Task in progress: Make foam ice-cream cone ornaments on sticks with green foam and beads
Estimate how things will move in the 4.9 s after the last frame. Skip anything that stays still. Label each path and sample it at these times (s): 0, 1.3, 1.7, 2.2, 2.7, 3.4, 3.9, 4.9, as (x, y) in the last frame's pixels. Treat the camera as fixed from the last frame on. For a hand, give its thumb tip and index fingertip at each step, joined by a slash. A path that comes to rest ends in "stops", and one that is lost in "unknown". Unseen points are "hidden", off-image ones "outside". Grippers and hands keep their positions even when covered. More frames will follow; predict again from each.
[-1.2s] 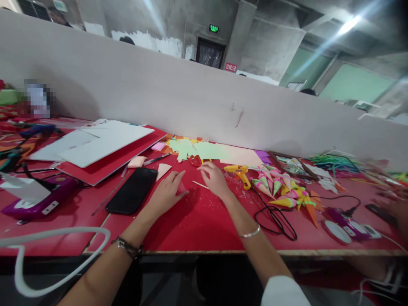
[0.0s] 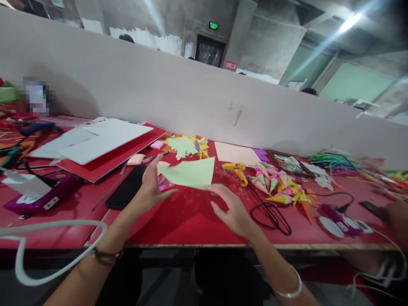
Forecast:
light green foam sheet: (190, 173) (196, 219) (194, 214) stops
right hand: (217, 202)/(207, 190) (216, 216)/(222, 227) (212, 209)/(215, 214) (212, 207)/(216, 212) (212, 206)/(217, 212) (214, 206)/(218, 213) (214, 205)/(218, 209) (215, 205)/(218, 208)

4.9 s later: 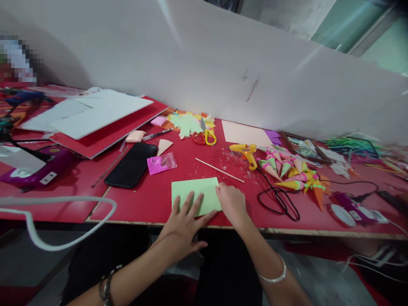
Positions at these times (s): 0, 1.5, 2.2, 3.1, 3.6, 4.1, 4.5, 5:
light green foam sheet: (196, 196) (196, 196) (197, 197) (198, 198) (204, 213) (201, 212) (200, 211) (206, 210)
left hand: (203, 241)/(216, 210) (199, 243)/(207, 212) (198, 242)/(207, 213) (161, 238)/(180, 218) (170, 217)/(174, 182) (198, 216)/(206, 202) (198, 212)/(206, 197) (204, 218)/(210, 206)
right hand: (219, 187)/(222, 190) (220, 187)/(222, 188) (221, 187)/(222, 189) (199, 214)/(199, 192) (222, 204)/(213, 196) (213, 204)/(210, 188) (213, 200)/(207, 192) (220, 196)/(216, 188)

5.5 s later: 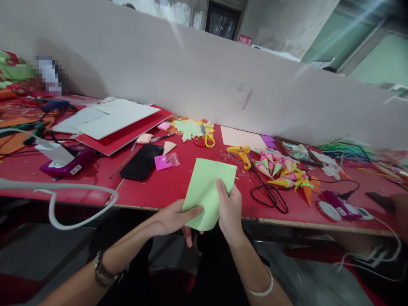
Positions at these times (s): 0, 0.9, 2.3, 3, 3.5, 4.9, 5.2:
light green foam sheet: (208, 193) (201, 215) (198, 187) (198, 189) (204, 183) (201, 205) (201, 186)
left hand: (204, 209)/(204, 222) (193, 222)/(185, 239) (196, 206)/(209, 204) (180, 209)/(191, 195) (189, 186)/(186, 169) (183, 205)/(193, 202) (187, 193)/(180, 200)
right hand: (221, 181)/(217, 177) (211, 182)/(213, 189) (215, 178)/(217, 178) (216, 176)/(217, 178) (224, 176)/(223, 171) (221, 206)/(215, 201) (217, 190)/(218, 197)

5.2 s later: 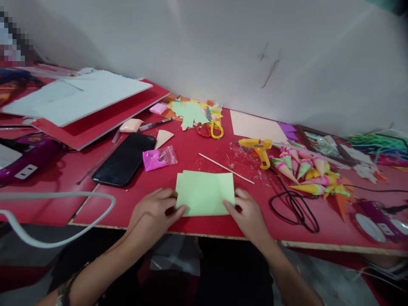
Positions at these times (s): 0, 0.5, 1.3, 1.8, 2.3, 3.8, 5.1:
left hand: (185, 206)/(177, 214) (182, 198)/(172, 211) (190, 215)/(194, 215) (183, 204)/(173, 212) (176, 201)/(175, 208) (162, 212)/(198, 212) (147, 231)/(174, 220)
right hand: (226, 201)/(227, 209) (226, 197)/(235, 211) (223, 212)/(219, 207) (222, 201)/(225, 206) (223, 198)/(231, 209) (228, 195)/(232, 202) (242, 221)/(230, 210)

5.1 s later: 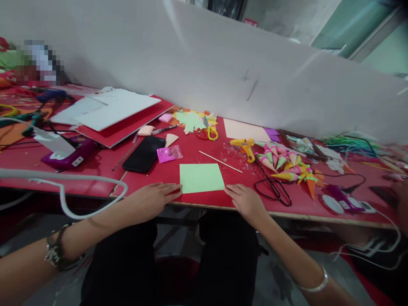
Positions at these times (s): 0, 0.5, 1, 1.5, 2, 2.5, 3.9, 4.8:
light green foam sheet: (201, 178) (196, 179) (202, 184) (201, 179) (210, 189) (216, 174) (211, 181) (216, 170)
left hand: (164, 202)/(182, 195) (187, 197)/(185, 198) (194, 175)/(188, 178) (192, 167)/(185, 170) (188, 162)/(186, 163) (195, 172)/(190, 181) (205, 170)/(208, 156) (209, 141)/(209, 144)
right hand: (232, 197)/(224, 190) (199, 197)/(193, 192) (217, 174)/(213, 177) (222, 171)/(217, 168) (219, 172)/(219, 179) (231, 163)/(230, 166) (218, 170)/(216, 174) (248, 153)/(243, 156)

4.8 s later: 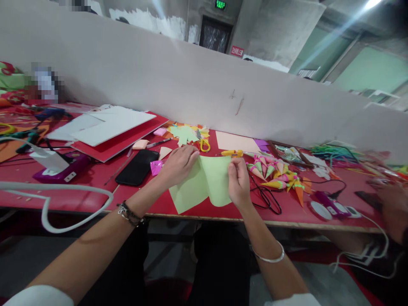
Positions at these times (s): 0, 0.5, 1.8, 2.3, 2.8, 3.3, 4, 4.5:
light green foam sheet: (205, 181) (204, 187) (223, 181) (227, 176) (236, 180) (210, 182) (210, 190) (206, 191)
light green foam half-sheet: hidden hidden (195, 178) (178, 175) (165, 152) (189, 156) (191, 160) (191, 160)
left hand: (198, 154)/(199, 157) (200, 158)/(187, 168) (186, 166)/(179, 173) (165, 155)/(164, 161) (145, 148)/(149, 149) (175, 166)/(180, 158) (199, 202)/(205, 183) (205, 203)/(205, 179)
right hand: (232, 164)/(229, 167) (233, 167)/(230, 170) (237, 167)/(232, 174) (247, 166)/(243, 174) (259, 168)/(254, 173) (215, 198)/(210, 197) (222, 200)/(218, 202) (205, 188)/(208, 189)

